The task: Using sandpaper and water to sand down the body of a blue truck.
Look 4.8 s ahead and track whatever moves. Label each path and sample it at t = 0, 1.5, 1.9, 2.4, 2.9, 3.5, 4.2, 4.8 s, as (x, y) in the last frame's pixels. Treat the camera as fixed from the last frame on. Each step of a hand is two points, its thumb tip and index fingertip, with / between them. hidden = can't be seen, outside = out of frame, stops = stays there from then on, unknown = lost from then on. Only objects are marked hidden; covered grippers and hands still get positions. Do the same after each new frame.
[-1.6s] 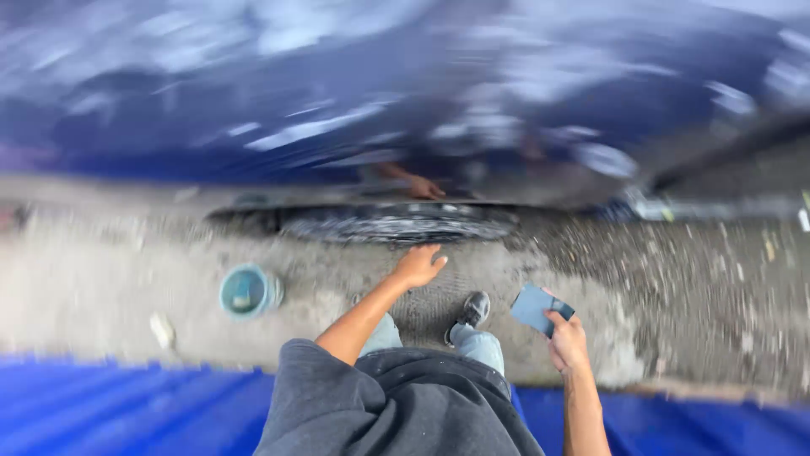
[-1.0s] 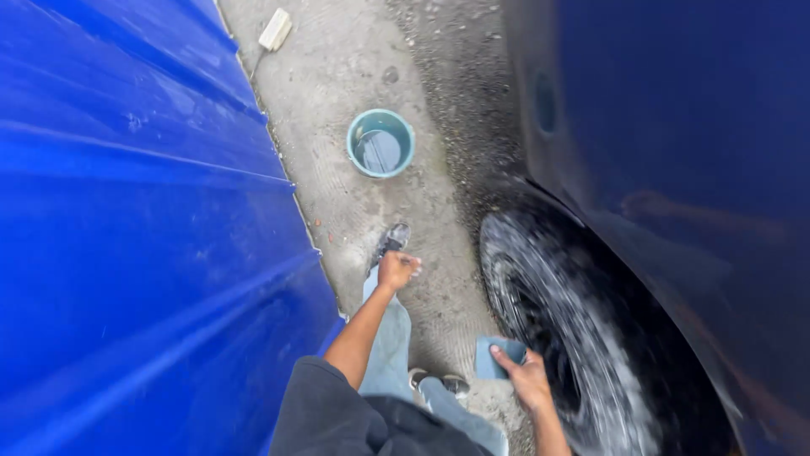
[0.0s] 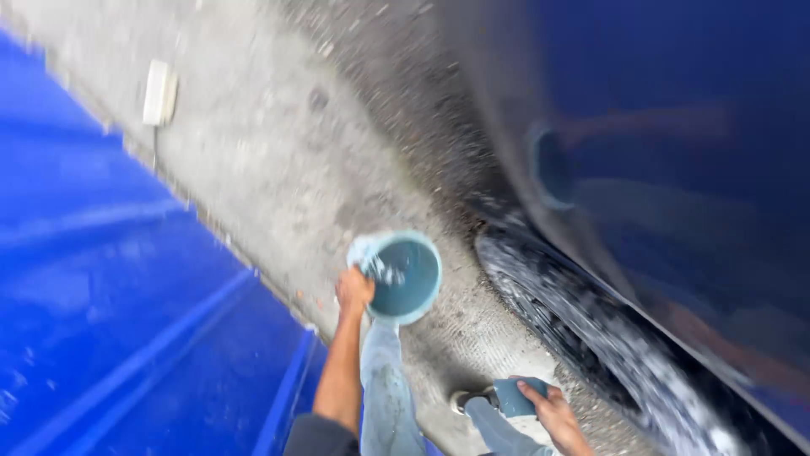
teal plastic bucket: (397, 276) outside outside outside outside stops
blue-grey sandpaper with backing pad: (519, 395) outside outside outside outside hidden hidden outside
left hand: (368, 280)/(360, 275) outside outside outside outside outside outside outside
right hand: (524, 383)/(515, 378) outside outside outside outside outside outside outside

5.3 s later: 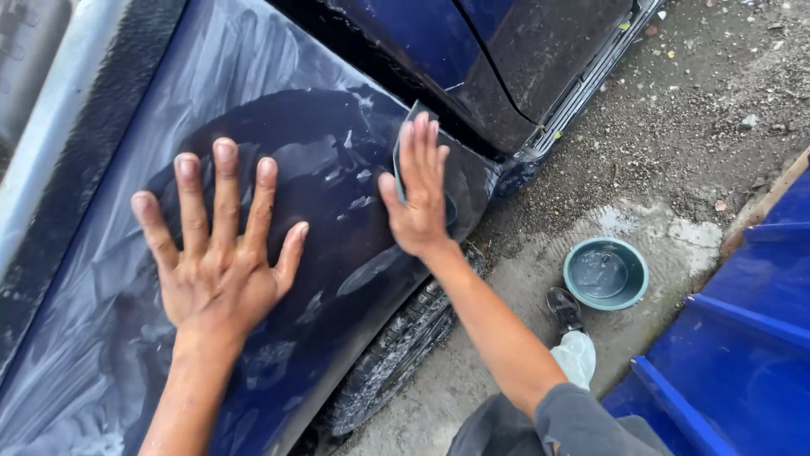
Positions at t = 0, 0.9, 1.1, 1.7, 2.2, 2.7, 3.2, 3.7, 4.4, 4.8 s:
blue-grey sandpaper with backing pad: (410, 152) (444, 172) (426, 179) (456, 166) (491, 199) hidden hidden hidden hidden hidden
left hand: (304, 230)/(270, 157) (303, 229)/(270, 162) (306, 230)/(274, 163) (307, 236)/(277, 168) (292, 234)/(262, 167) (282, 234)/(253, 162) (284, 224)/(250, 155) stops
right hand: (402, 174)/(427, 128) (418, 189)/(431, 150) (426, 184)/(441, 152) (450, 182)/(458, 153) (491, 195)/(496, 181) (435, 203)/(438, 160) (428, 209)/(431, 155) (428, 198)/(435, 138) (435, 188)/(452, 132) (431, 184)/(446, 132)

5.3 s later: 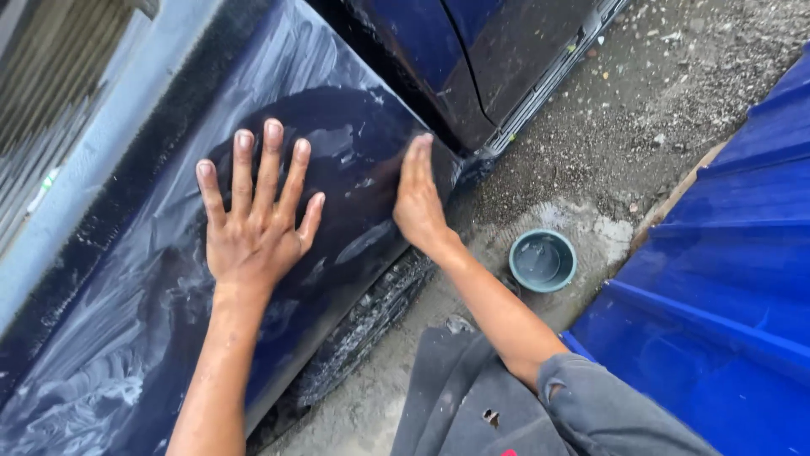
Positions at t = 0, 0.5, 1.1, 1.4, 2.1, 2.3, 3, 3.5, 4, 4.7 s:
left hand: (317, 200)/(302, 141) (316, 200)/(298, 146) (314, 209)/(297, 161) (314, 216)/(295, 164) (307, 212)/(292, 157) (308, 214)/(294, 156) (413, 175)/(431, 130) (437, 170)/(455, 129) (437, 186)/(451, 150) (425, 160)/(444, 115)
right hand: (417, 189)/(426, 138) (418, 189)/(427, 145) (406, 211)/(412, 166) (420, 195)/(430, 148) (432, 207)/(440, 171) (429, 196)/(440, 146) (441, 194)/(452, 152) (445, 188)/(458, 153) (441, 197)/(455, 159) (448, 182)/(459, 134)

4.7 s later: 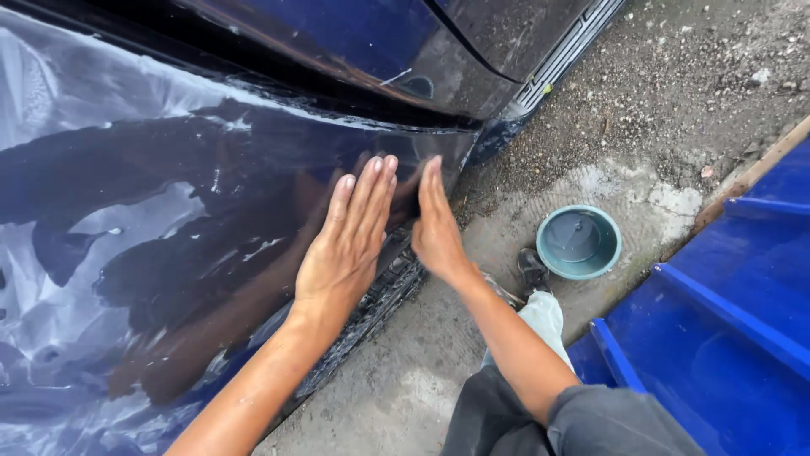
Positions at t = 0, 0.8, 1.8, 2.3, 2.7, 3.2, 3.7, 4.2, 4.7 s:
blue-grey sandpaper with backing pad: hidden hidden (338, 188) (396, 203) (395, 202) (353, 161) (331, 257) (370, 190) (374, 180)
left hand: (371, 228)/(389, 169) (283, 243)/(247, 157) (265, 249)/(224, 168) (270, 245)/(226, 163) (269, 245)/(223, 163) (273, 244)/(231, 162) (268, 240)/(224, 157) (267, 241)/(225, 160) (270, 245)/(229, 164)
right hand: (435, 211)/(443, 153) (438, 196)/(442, 145) (339, 218)/(355, 167) (380, 201)/(395, 158) (374, 201)/(388, 156) (345, 199)/(363, 145) (320, 266)/(335, 213) (352, 200)/(374, 154) (365, 198)/(384, 152)

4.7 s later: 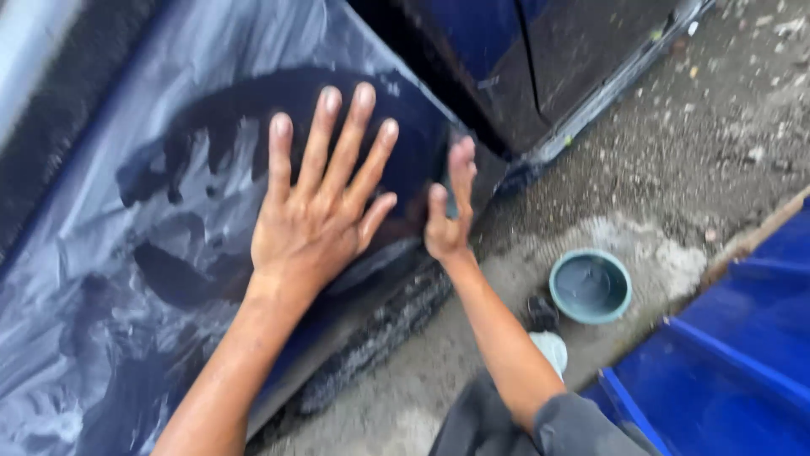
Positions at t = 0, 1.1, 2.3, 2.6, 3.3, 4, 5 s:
blue-grey sandpaper with backing pad: (453, 171) (453, 189) (457, 183) (409, 173) (410, 234) (396, 303) (313, 381)
left hand: (393, 199)/(392, 123) (392, 194)/(390, 120) (400, 205)/(390, 139) (374, 218)/(375, 162) (312, 264)/(283, 216) (284, 317)/(204, 364) (306, 409)/(286, 374)
right hand: (444, 185)/(464, 148) (451, 196)/(468, 161) (435, 190)/(449, 153) (400, 208)/(416, 162) (411, 246)/(396, 215) (408, 306)/(394, 294) outside/(225, 449)

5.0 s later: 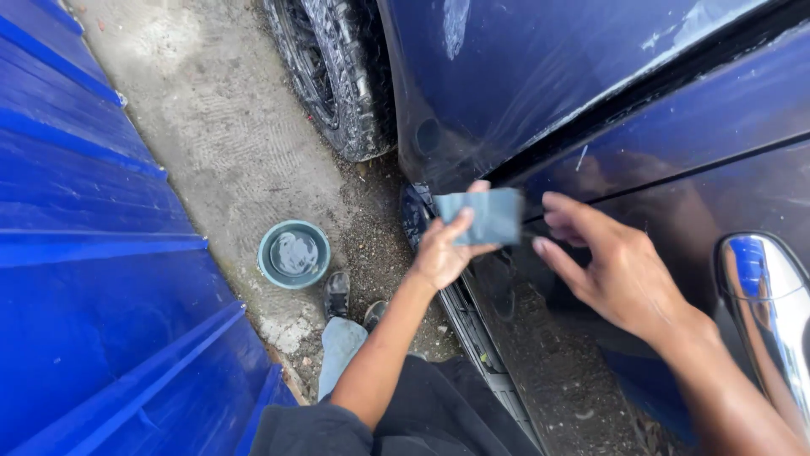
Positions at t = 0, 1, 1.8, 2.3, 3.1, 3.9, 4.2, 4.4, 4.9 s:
blue-grey sandpaper with backing pad: (480, 217) (428, 169) (503, 191) (514, 194) (461, 44) (441, 40) (455, 27) (492, 95) (458, 25)
left hand: (465, 207)/(480, 184) (416, 179)/(415, 163) (480, 204)/(489, 195) (474, 206)/(485, 195) (499, 71)/(454, 25) (474, 67)/(430, 30) (498, 64)/(454, 13) (505, 90)/(458, 45) (494, 55)/(452, 11)
right hand: (543, 246)/(553, 195) (555, 226)/(553, 189) (534, 210)/(516, 146) (541, 180)/(565, 199) (548, 209)/(548, 176) (567, 182)/(575, 111) (522, 172)/(514, 98) (518, 165)/(516, 87) (520, 163)/(533, 73)

